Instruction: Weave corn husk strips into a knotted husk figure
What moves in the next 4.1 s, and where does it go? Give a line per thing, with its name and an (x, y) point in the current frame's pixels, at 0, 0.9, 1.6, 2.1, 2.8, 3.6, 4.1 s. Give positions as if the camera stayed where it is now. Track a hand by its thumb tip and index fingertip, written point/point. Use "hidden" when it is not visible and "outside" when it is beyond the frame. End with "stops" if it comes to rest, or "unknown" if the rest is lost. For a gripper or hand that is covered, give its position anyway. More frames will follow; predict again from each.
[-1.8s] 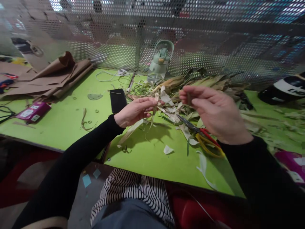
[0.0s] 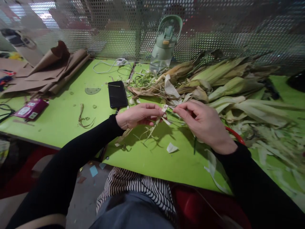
small knotted corn husk figure: (163, 114) (163, 118) (164, 114) (166, 123) (173, 123) (162, 123) (170, 130)
left hand: (165, 112)/(163, 114) (167, 120)/(163, 121) (165, 112)/(163, 113) (165, 124)/(163, 123) (175, 127)/(179, 121) (160, 121)/(161, 122) (171, 134)/(178, 105)
right hand: (172, 111)/(171, 112) (167, 118)/(165, 117) (170, 115)/(169, 115) (168, 119)/(168, 119) (170, 116)/(169, 120) (166, 124)/(164, 125) (167, 122)/(169, 126)

